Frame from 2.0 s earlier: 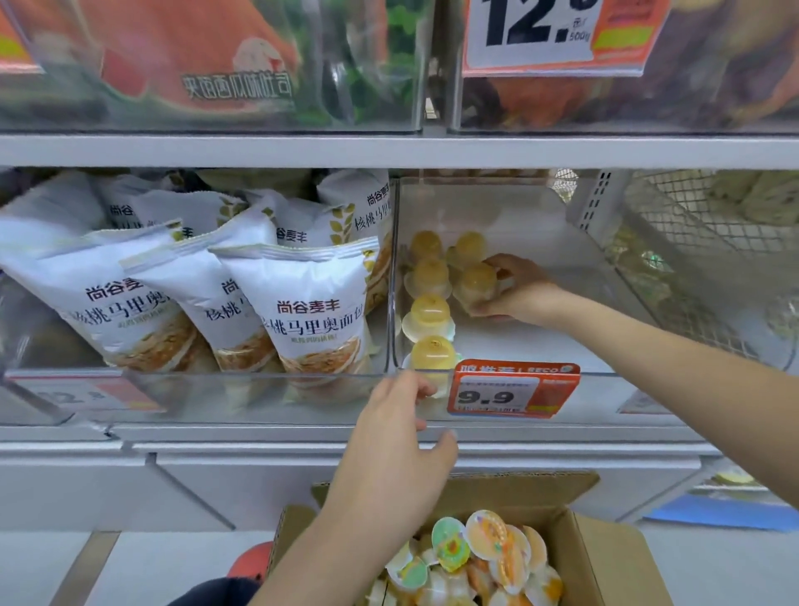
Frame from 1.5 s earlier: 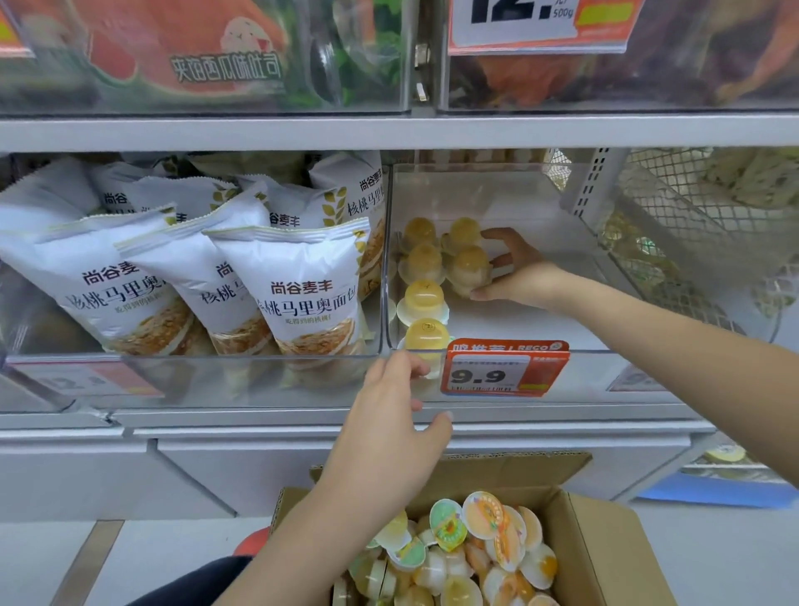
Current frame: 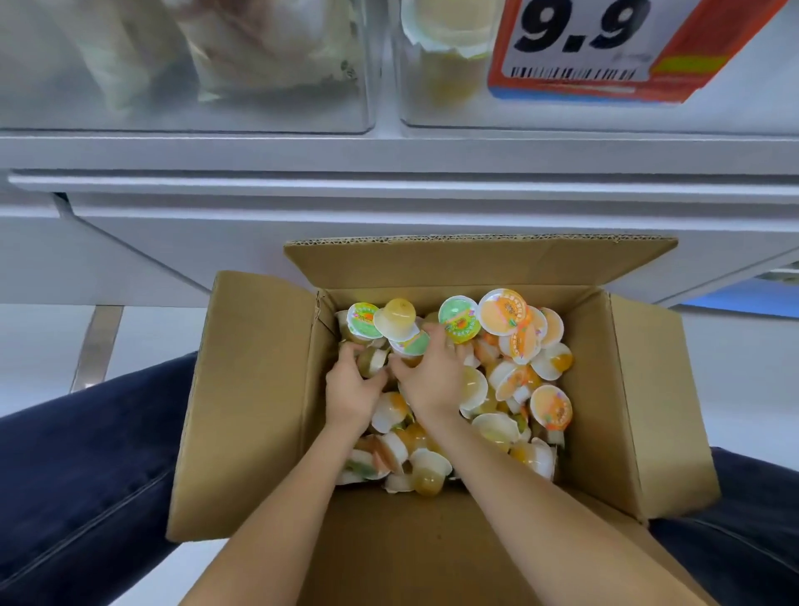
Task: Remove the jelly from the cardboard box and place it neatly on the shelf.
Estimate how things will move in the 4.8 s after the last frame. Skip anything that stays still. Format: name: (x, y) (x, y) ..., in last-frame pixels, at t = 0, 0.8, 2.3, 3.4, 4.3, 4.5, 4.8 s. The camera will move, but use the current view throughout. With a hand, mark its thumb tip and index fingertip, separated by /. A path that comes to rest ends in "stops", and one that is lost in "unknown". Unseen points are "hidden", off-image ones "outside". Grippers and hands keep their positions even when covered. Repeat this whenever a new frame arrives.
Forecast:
green-lidded jelly cup: (411, 342) (577, 321) (767, 303) outside outside stops
green-lidded jelly cup: (371, 361) (506, 317) hidden hidden hidden hidden hidden
left hand: (387, 366)/(369, 352) (505, 353)/(507, 241) (692, 409)/(720, 315) (513, 119)/(507, 26) (359, 353)/(382, 338) (341, 369)/(357, 339) (372, 336)/(358, 305)
right hand: (393, 354)/(422, 328) (519, 353)/(574, 252) (629, 409)/(611, 189) outside (593, 419)/(600, 391) (522, 403)/(517, 369) (480, 342)/(451, 288)

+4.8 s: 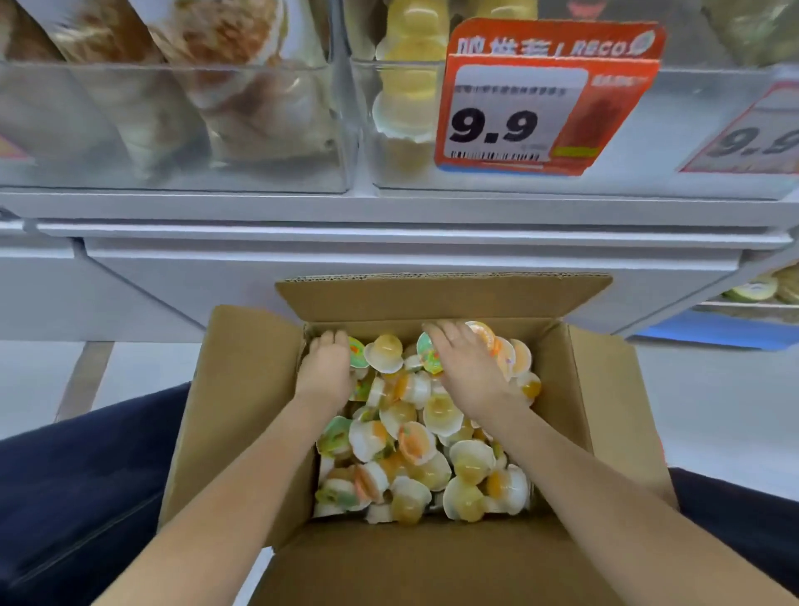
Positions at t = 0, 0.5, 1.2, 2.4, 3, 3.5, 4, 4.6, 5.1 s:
green-lidded jelly cup: (429, 351) (429, 352) (592, 328) (661, 334) outside (531, 57) (534, 17) stops
green-lidded jelly cup: (355, 354) (348, 370) (459, 304) (516, 323) outside hidden hidden hidden hidden
green-lidded jelly cup: hidden hidden hidden hidden hidden hidden hidden (329, 458) (332, 442)
left hand: (355, 366)/(342, 338) (355, 386)/(337, 349) (474, 384)/(499, 259) (631, 354)/(607, 314) (447, 203)/(433, 163) (427, 224)/(418, 181) (426, 228)/(423, 185) (384, 391)/(381, 361) (335, 452)/(338, 414)
right hand: (454, 370)/(427, 321) (435, 386)/(435, 335) (540, 390)/(579, 225) (524, 393)/(521, 220) (622, 7)/outside (509, 97)/(464, 93) (556, 92)/(479, 20) (543, 466)/(509, 414) (498, 482)/(485, 443)

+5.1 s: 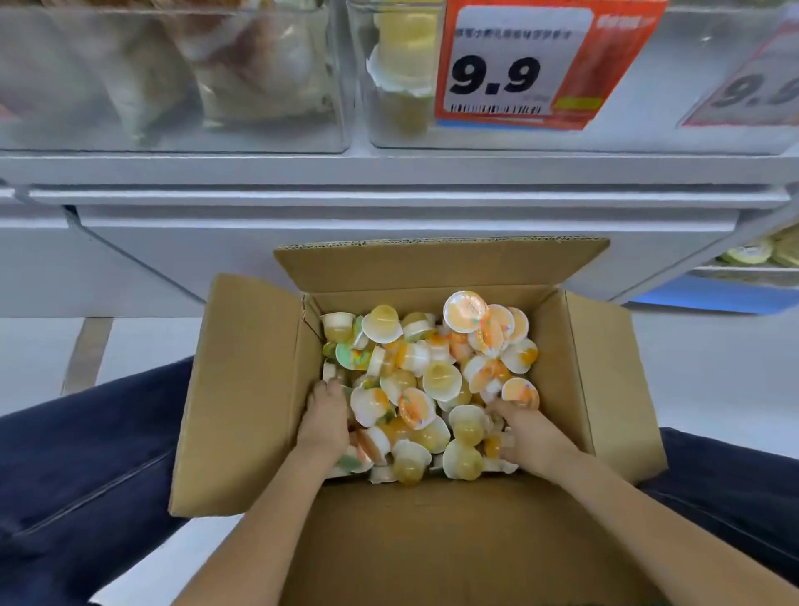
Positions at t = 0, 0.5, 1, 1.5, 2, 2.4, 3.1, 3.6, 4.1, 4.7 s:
green-lidded jelly cup: (468, 424) (464, 418) (469, 418) (482, 336) (658, 202) (651, 182) outside outside outside outside
green-lidded jelly cup: (335, 407) (337, 398) (343, 406) (414, 332) (647, 175) (642, 170) outside hidden hidden hidden
left hand: (338, 418)/(340, 383) (357, 421)/(326, 411) (359, 423)/(327, 412) (409, 362)/(410, 279) (610, 288)/(560, 191) (663, 179)/(579, 187) (484, 140)/(459, 118) (491, 92)/(462, 108) (487, 84)/(470, 104) (434, 161)/(430, 141)
right hand: (496, 443)/(483, 407) (451, 413)/(490, 398) (454, 415)/(484, 394) (472, 364)/(466, 327) (584, 276)/(579, 142) (555, 285)/(549, 103) outside outside outside outside

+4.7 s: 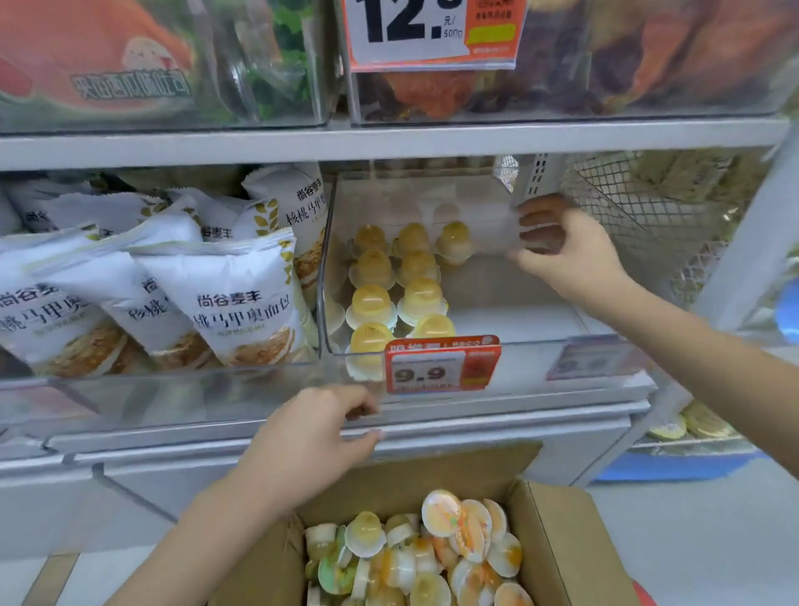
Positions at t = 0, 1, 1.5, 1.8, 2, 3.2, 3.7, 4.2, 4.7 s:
green-lidded jelly cup: hidden hidden hidden (394, 535) (392, 545) (503, 437) (516, 231) (474, 266) (466, 265)
green-lidded jelly cup: hidden outside outside outside (351, 577) (458, 449) (495, 254) hidden hidden
left hand: (388, 430)/(386, 411) outside outside/(343, 594) outside/(348, 590) outside/(359, 559) (497, 483)/(483, 398) (432, 419)/(436, 394) (422, 400)/(429, 374) (423, 399)/(432, 371)
right hand: (510, 254)/(522, 217) (383, 605)/(371, 566) (386, 536)/(401, 524) (380, 544)/(404, 529) (389, 533)/(390, 542) (478, 472)/(456, 431) (477, 278)/(501, 248) (458, 298)/(468, 258) (454, 290)/(462, 245)

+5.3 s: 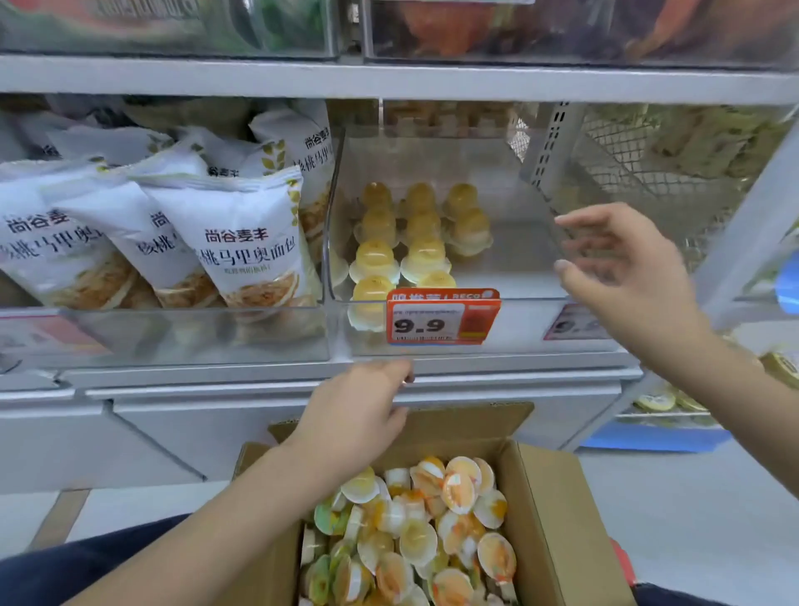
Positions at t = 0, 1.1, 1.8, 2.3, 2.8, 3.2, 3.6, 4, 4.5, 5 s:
green-lidded jelly cup: (417, 541) (409, 539) (408, 526) (421, 527) (452, 453) (468, 425) (465, 437) (468, 453) (559, 212) (482, 257)
green-lidded jelly cup: hidden (331, 516) (330, 517) (342, 525) (408, 439) (407, 410) (407, 427) (407, 442) (508, 226) hidden
left hand: (408, 390)/(413, 365) (347, 541)/(323, 525) (346, 540)/(332, 510) (357, 538)/(335, 512) (427, 490)/(414, 414) (442, 436)/(441, 379) (437, 451)/(443, 390) (450, 469)/(460, 421) (394, 365)/(394, 335) (370, 349)/(385, 325)
right hand: (554, 258)/(553, 219) (413, 548)/(399, 520) (419, 519)/(401, 519) (431, 511)/(415, 509) (452, 434)/(440, 378) (454, 450)/(435, 380) (449, 465)/(429, 388) (431, 504)/(419, 392) (514, 252)/(521, 193) (468, 290)/(468, 259)

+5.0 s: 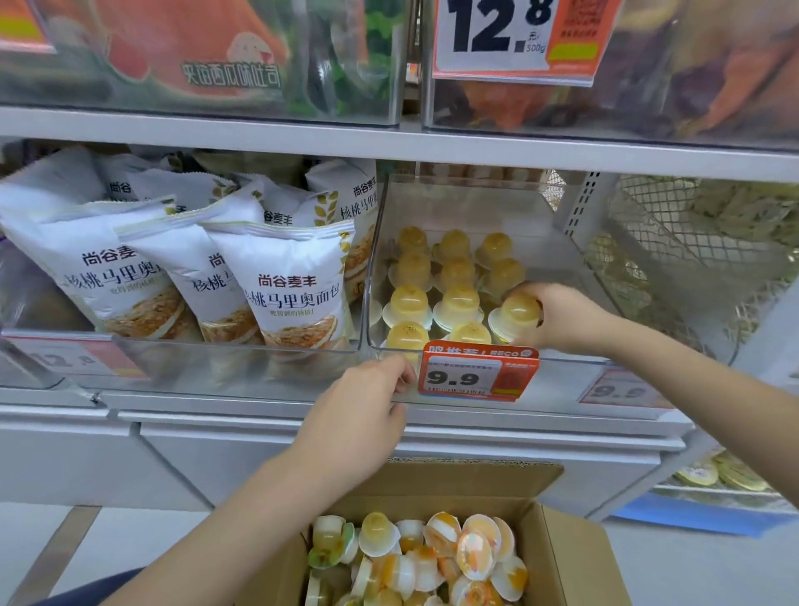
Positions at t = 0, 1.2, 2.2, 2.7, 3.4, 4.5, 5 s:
green-lidded jelly cup: hidden hidden hidden outside hidden (402, 501) (456, 515)
green-lidded jelly cup: hidden hidden hidden hidden hidden (449, 522) (516, 516)
left hand: (401, 397)/(417, 373) (404, 400)/(416, 374) outside/(351, 594) outside outside (416, 553)/(416, 476) (507, 582)/(514, 497)
right hand: (500, 341)/(501, 309) (503, 331)/(506, 285) outside (381, 586)/(373, 548) outside/(378, 579) (452, 556)/(450, 502) (513, 559)/(508, 476)

